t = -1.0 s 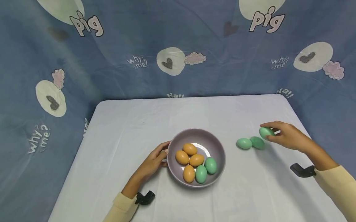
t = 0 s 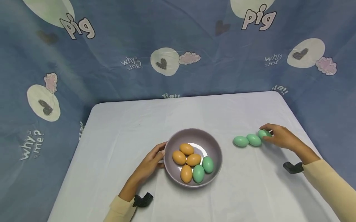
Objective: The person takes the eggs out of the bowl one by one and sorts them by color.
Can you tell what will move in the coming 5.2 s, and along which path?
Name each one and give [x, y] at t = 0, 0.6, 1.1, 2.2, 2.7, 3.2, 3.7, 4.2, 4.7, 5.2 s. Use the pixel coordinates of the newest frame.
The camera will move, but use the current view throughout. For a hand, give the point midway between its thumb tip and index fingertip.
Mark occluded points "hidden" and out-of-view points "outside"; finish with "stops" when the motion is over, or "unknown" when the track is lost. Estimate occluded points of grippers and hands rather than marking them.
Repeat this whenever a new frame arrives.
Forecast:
right hand: [254, 133] [252, 135] [250, 131] [193, 161] [191, 171] [192, 173] [192, 176] [190, 178] [189, 178] [191, 172]

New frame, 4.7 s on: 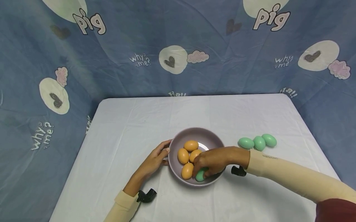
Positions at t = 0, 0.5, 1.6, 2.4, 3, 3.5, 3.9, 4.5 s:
green egg: [201, 175] [202, 169] [209, 158] [251, 138] [271, 135] [283, 132] [284, 133] [279, 137]
right hand: [194, 177] [196, 171] [203, 160] [242, 140] [262, 135] [272, 130] [272, 130] [268, 133]

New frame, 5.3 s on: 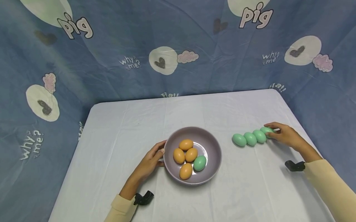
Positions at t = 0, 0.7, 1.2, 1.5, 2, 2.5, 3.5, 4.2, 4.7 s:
right hand: [258, 129] [257, 121] [237, 121] [223, 124] [200, 135] [189, 144] [192, 164] [192, 170] [193, 165]

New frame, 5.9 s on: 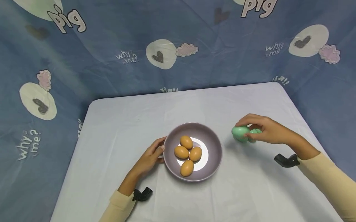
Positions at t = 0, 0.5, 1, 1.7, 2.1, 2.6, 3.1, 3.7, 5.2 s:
green egg: [240, 133] [278, 118] [277, 120] [273, 123] stops
right hand: [235, 132] [269, 117] [269, 116] [266, 119] [267, 118] [273, 115] [252, 111] [211, 116] [176, 138]

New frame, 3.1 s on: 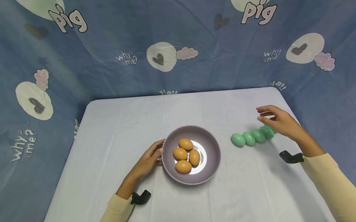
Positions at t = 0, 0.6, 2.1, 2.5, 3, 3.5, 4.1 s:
right hand: [251, 114] [211, 119] [175, 140] [175, 142] [174, 143] [175, 144] [177, 149]

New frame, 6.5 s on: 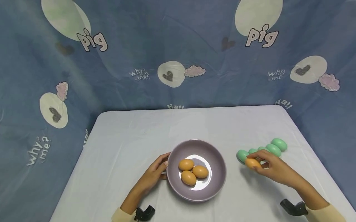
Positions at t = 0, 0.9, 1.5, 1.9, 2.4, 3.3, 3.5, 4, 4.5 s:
orange egg: [253, 164] [254, 175] [255, 174] [254, 176] [251, 188] stops
right hand: [244, 162] [244, 172] [244, 171] [245, 169] [226, 157] [181, 155] [180, 155] [179, 161] [177, 164]

